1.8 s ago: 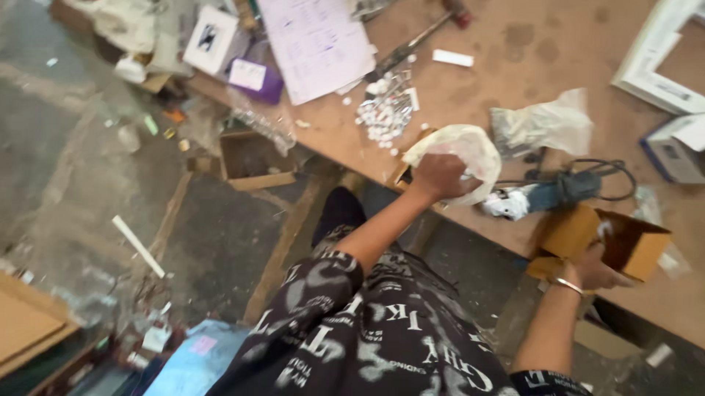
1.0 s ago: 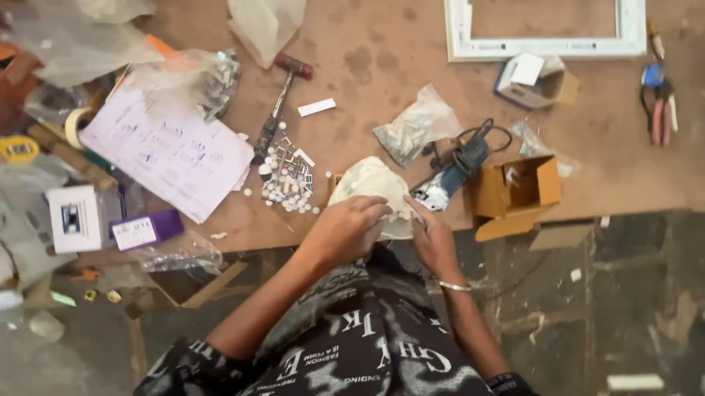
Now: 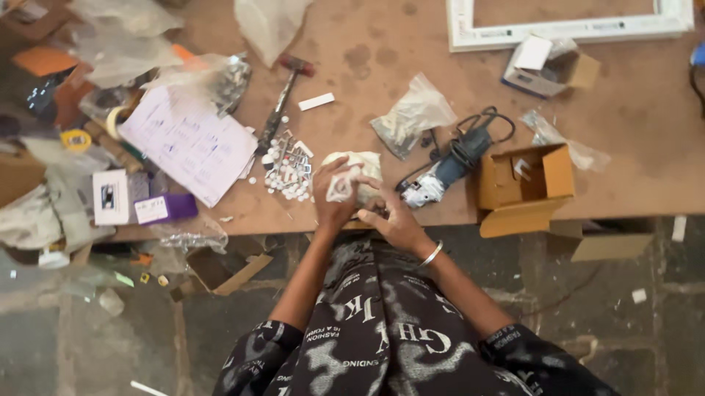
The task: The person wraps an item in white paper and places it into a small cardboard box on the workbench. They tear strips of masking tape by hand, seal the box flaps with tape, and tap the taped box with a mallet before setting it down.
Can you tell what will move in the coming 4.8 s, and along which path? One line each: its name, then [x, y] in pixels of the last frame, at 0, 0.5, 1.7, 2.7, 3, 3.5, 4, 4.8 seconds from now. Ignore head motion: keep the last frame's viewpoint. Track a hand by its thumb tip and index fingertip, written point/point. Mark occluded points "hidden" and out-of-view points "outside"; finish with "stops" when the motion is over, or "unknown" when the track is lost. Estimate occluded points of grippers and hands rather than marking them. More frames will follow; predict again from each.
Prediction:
white plastic bag of small parts: [352, 178] [354, 170] [345, 170] [510, 292] [539, 266] [537, 213] [596, 201] [607, 246]
orange-brown cardboard box with flaps: [524, 181] [524, 181] [524, 181] [514, 190] [510, 215] [495, 221] [506, 196] [502, 201]
left hand: [358, 177]/[354, 165] [352, 174]/[339, 147] [351, 216]/[326, 172] [468, 206]/[475, 207] [462, 279]/[479, 249] [471, 205]/[476, 195] [467, 181]/[463, 146] [524, 203]/[540, 198]
right hand: [363, 213]/[361, 184] [326, 226]/[336, 175] [356, 195]/[354, 149] [547, 306]/[533, 267] [569, 290]/[551, 257] [563, 229]/[540, 202] [641, 212]/[602, 173] [641, 257]/[607, 220]

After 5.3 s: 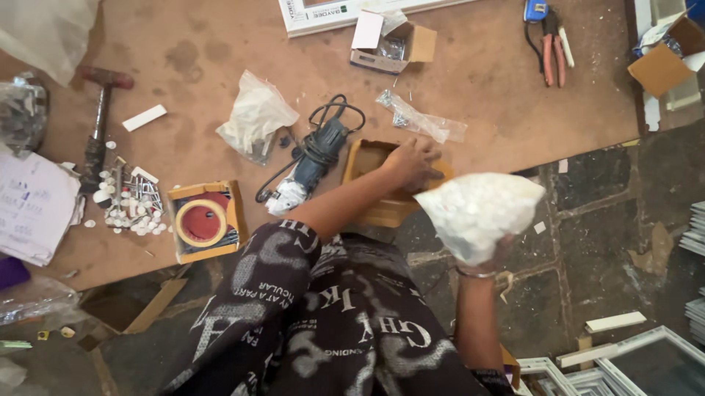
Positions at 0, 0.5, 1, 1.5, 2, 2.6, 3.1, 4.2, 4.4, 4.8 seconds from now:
white plastic bag of small parts: [480, 212] [413, 179] [378, 172] [379, 175] [374, 176] [362, 180] [383, 167] stops
orange-brown cardboard box with flaps: [388, 179] [371, 194] [389, 192] [390, 193] [383, 192] [381, 192] [387, 186] stops
left hand: [426, 185]/[442, 176] [351, 151]/[352, 143] [357, 167]/[348, 150] [355, 161]/[348, 148] [359, 154]/[356, 140] [354, 155]/[346, 134] [390, 207]/[382, 160] [388, 181]/[398, 154] [384, 196]/[392, 158] [390, 207]/[406, 170]
right hand: [517, 228]/[495, 187] [405, 198]/[428, 168] [374, 178]/[387, 146] [371, 191]/[383, 162] [369, 190]/[368, 164] [360, 155]/[368, 149] [373, 185]/[384, 154] [394, 183]/[402, 158] [387, 186]/[402, 159] [431, 199]/[439, 189]

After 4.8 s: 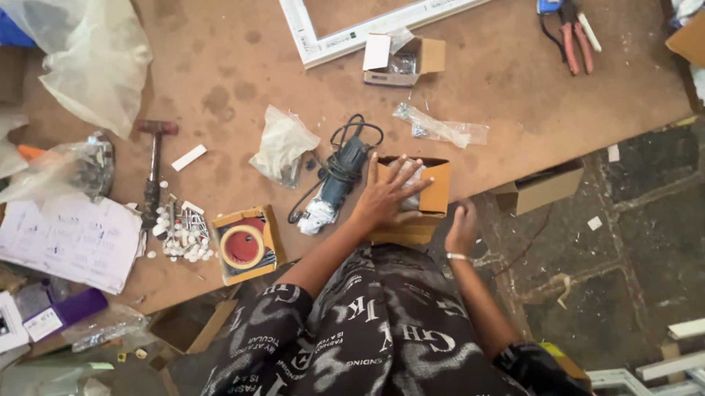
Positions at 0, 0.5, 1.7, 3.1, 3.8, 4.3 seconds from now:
orange-brown cardboard box with flaps: [412, 198] [410, 202] [425, 201] [423, 171] stops
roll of masking tape: [241, 246] [241, 246] [241, 246] [246, 244] [221, 278] [257, 298]
left hand: [420, 216]/[432, 178] [420, 189]/[428, 165] [415, 243]/[398, 189] [279, 251]/[268, 245] [248, 267]/[262, 255] [278, 300]/[284, 256]
right hand: [463, 204]/[470, 193] [463, 253]/[454, 218] [390, 191]/[405, 158] [386, 213]/[395, 173] [251, 303]/[252, 279] [298, 304]/[298, 283]

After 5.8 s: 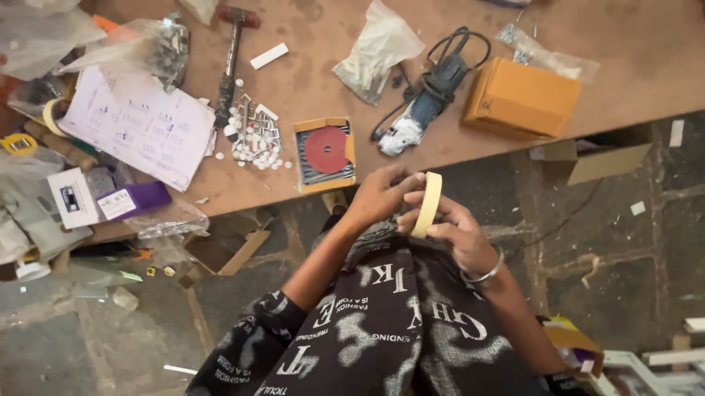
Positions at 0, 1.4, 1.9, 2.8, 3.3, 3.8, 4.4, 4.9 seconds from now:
roll of masking tape: [427, 204] [469, 167] [478, 183] [451, 173] [454, 171] [445, 176] [449, 180] [438, 167]
left hand: [418, 178]/[417, 181] [462, 199]/[458, 186] [466, 208]/[462, 197] [442, 158]/[465, 167] [446, 174]/[462, 158] [452, 184]/[464, 164] [454, 186]/[466, 172] [438, 171]/[452, 161]
right hand: [435, 233]/[410, 202] [494, 161]/[452, 152] [480, 205]/[451, 175] [466, 205]/[443, 194] [476, 199]/[446, 191] [474, 206]/[458, 212] [469, 210]/[453, 214] [460, 194]/[449, 196]

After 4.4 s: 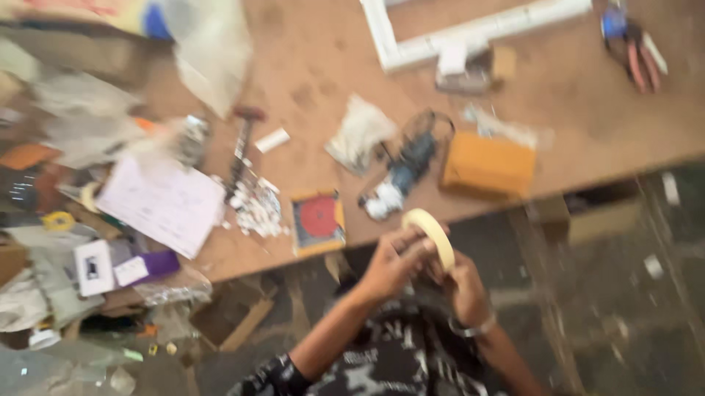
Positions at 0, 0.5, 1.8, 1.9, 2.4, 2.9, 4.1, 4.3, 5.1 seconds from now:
roll of masking tape: [430, 238] [419, 226] [414, 228] [415, 228] [421, 245] [417, 265] [418, 266] [417, 256] [411, 253]
left hand: [432, 242]/[444, 229] [417, 229]/[430, 220] [408, 223]/[412, 216] [402, 229]/[394, 222] [416, 260]/[421, 246] [408, 261]/[403, 258] [413, 261]/[405, 252] [411, 259]/[407, 241] [406, 252]/[396, 241]
right hand: [452, 265]/[438, 270] [443, 251]/[434, 253] [432, 247]/[416, 249] [431, 243]/[413, 240] [428, 244]/[414, 240] [416, 266]/[406, 257] [411, 275]/[405, 267] [413, 270]/[410, 265] [412, 266]/[415, 259]

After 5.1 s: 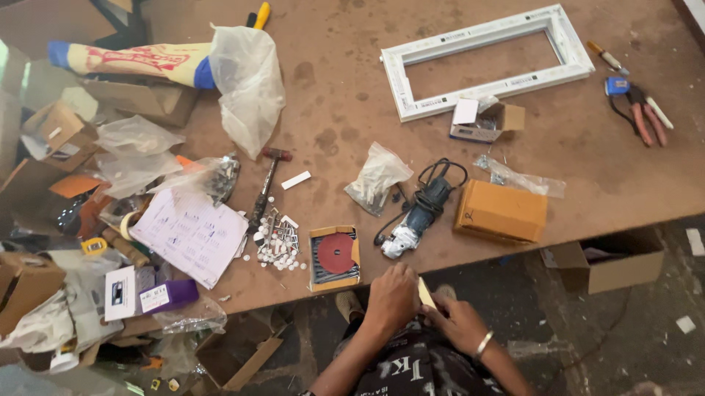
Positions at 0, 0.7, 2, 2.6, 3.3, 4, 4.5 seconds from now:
orange-brown cardboard box with flaps: [501, 212] [501, 212] [494, 222] [492, 216] [496, 201] stops
roll of masking tape: [425, 295] [408, 292] [470, 275] [470, 273] [474, 256] [481, 242] [476, 249]
left hand: [420, 294]/[410, 282] [402, 274]/[397, 271] [482, 227]/[487, 204] [476, 245]/[498, 212] [490, 230]/[499, 190] [494, 218]/[508, 190] [490, 225]/[516, 193]
right hand: [426, 308]/[429, 302] [402, 314]/[409, 300] [474, 267]/[461, 283] [485, 254]/[474, 266] [485, 230]/[474, 253] [490, 228]/[479, 242] [477, 227]/[473, 237]

